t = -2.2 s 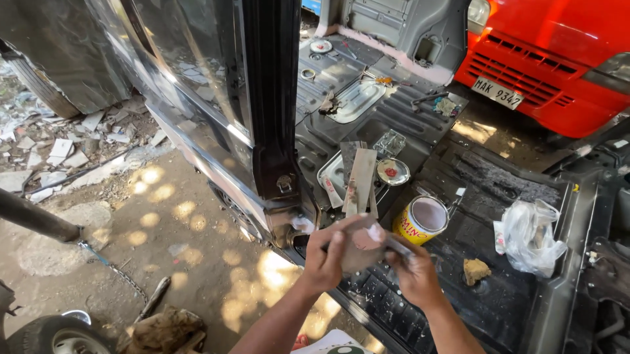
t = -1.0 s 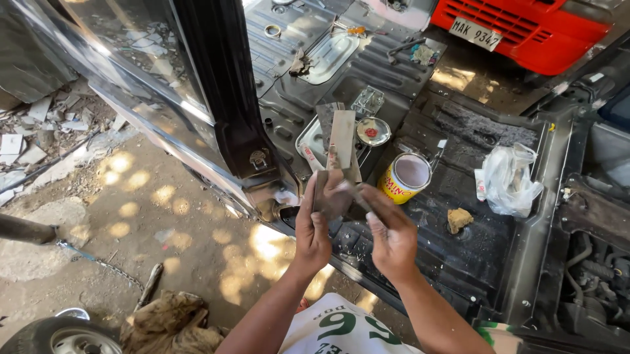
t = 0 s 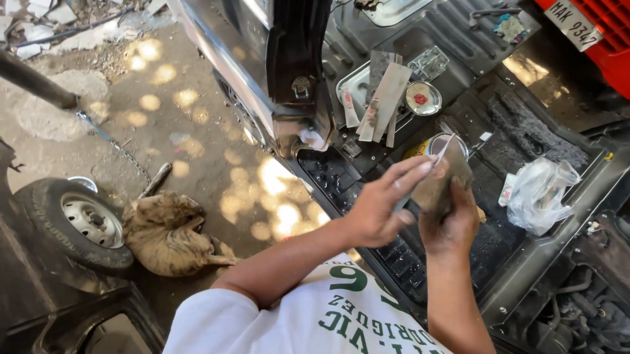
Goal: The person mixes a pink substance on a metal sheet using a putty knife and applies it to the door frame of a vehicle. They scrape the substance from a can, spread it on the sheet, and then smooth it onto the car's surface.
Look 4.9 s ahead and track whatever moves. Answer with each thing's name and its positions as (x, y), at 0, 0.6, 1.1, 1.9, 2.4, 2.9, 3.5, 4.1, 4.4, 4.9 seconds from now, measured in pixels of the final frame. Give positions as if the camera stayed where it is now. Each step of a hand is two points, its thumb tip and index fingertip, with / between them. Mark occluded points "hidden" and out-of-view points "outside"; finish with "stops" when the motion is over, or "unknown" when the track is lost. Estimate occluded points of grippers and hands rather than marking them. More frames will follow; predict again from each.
flat metal putty sheet: (423, 177) (415, 197) (400, 179) (404, 180) (392, 198) (415, 174) (393, 198) (401, 213) (369, 182) (384, 235)
flat metal putty sheet: (443, 179) (443, 202) (442, 212) (443, 193) (429, 212) (455, 198) (437, 214) (437, 183) (415, 203) (454, 181)
left hand: (405, 221)/(424, 163) (398, 210)/(426, 180) (389, 199)/(405, 152) (374, 206)/(395, 152) (375, 173)/(396, 153) (401, 196)/(419, 153) (372, 171)/(400, 159) (398, 212)/(411, 171) (355, 160)/(372, 139) (392, 198)/(406, 201)
right hand: (454, 171)/(451, 162) (437, 201)/(430, 195) (420, 212)/(421, 195) (460, 189)/(466, 174) (423, 231)/(422, 213) (441, 211)/(450, 191) (430, 223)/(435, 209) (442, 183)/(445, 169) (418, 222)/(398, 215) (465, 166)/(470, 136)

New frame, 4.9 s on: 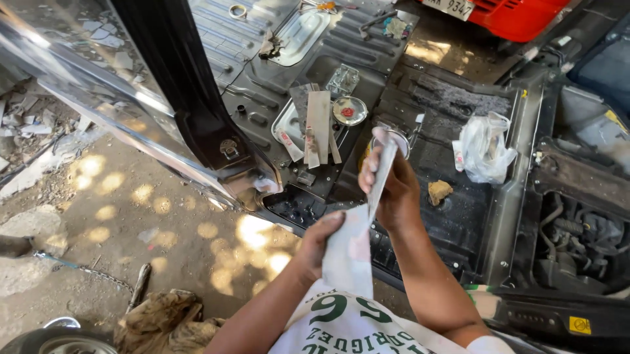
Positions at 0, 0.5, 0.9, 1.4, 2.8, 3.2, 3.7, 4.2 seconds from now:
flat metal putty sheet: (348, 251) (322, 208) (317, 203) (332, 202) (307, 201) (292, 182) (298, 176) (302, 189)
flat metal putty sheet: (381, 179) (361, 176) (357, 194) (360, 181) (347, 192) (356, 177) (325, 180) (345, 192)
left hand: (340, 215)/(354, 211) (305, 190)/(302, 198) (300, 187)/(310, 210) (337, 229)/(322, 177) (278, 193)/(298, 167) (272, 190)/(282, 155) (280, 192)/(281, 154) (262, 176)/(286, 153)
right hand: (381, 164)/(377, 137) (368, 183)/(367, 170) (362, 204)/(352, 192) (361, 167)/(363, 161) (353, 206)/(341, 203) (357, 187)/(347, 168) (331, 198)/(316, 180) (347, 200)/(335, 189)

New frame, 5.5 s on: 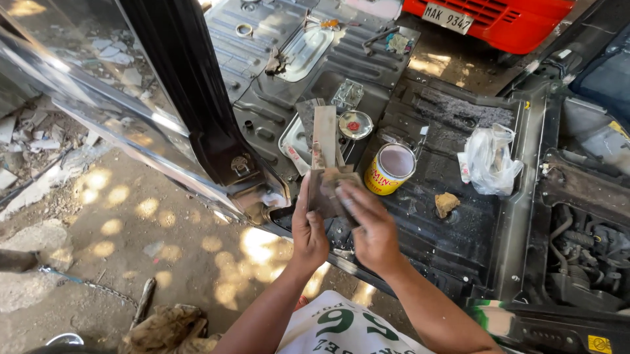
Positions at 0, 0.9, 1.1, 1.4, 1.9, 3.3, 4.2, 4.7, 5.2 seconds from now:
flat metal putty sheet: (323, 192) (321, 202) (340, 223) (300, 221) (311, 252) hidden (125, 160) (136, 154) (193, 124)
flat metal putty sheet: (344, 196) (371, 198) (360, 197) (335, 225) (358, 203) hidden (104, 121) (114, 109) (147, 84)
small dark putty scraper: hidden hidden (310, 194) (310, 194) (310, 194) hidden (228, 111) (154, 145) (219, 136)
left hand: (304, 214)/(300, 177) (298, 230)/(304, 183) (345, 246)/(335, 198) (283, 209)/(297, 184) (302, 219)/(313, 222) unknown
right hand: (354, 214)/(342, 193) (381, 199)/(390, 193) (365, 188)/(359, 184) (355, 249)/(330, 245) (360, 189)/(357, 178) (313, 192)/(314, 192) (249, 120)/(252, 125) (179, 171)/(161, 143) (224, 143)/(224, 134)

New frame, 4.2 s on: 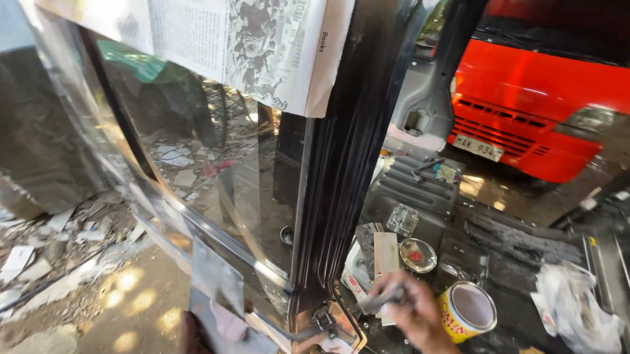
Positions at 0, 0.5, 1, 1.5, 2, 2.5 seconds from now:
flat metal putty sheet: (228, 327) (242, 322) (306, 286) (293, 282) (311, 291) (314, 279)
flat metal putty sheet: (216, 278) (231, 266) (269, 242) (235, 268) (255, 275) (253, 235)
small dark putty scraper: (379, 300) (299, 345) (383, 344) outside outside outside
left hand: (185, 325)/(192, 310) (198, 302)/(231, 270) (266, 312)/(285, 264) (261, 325)/(253, 277) (270, 330)/(293, 337) (276, 306)/(293, 316)
right hand: (394, 306)/(381, 300) outside/(294, 329) (359, 328)/(364, 320) outside outside (420, 316)/(398, 315)

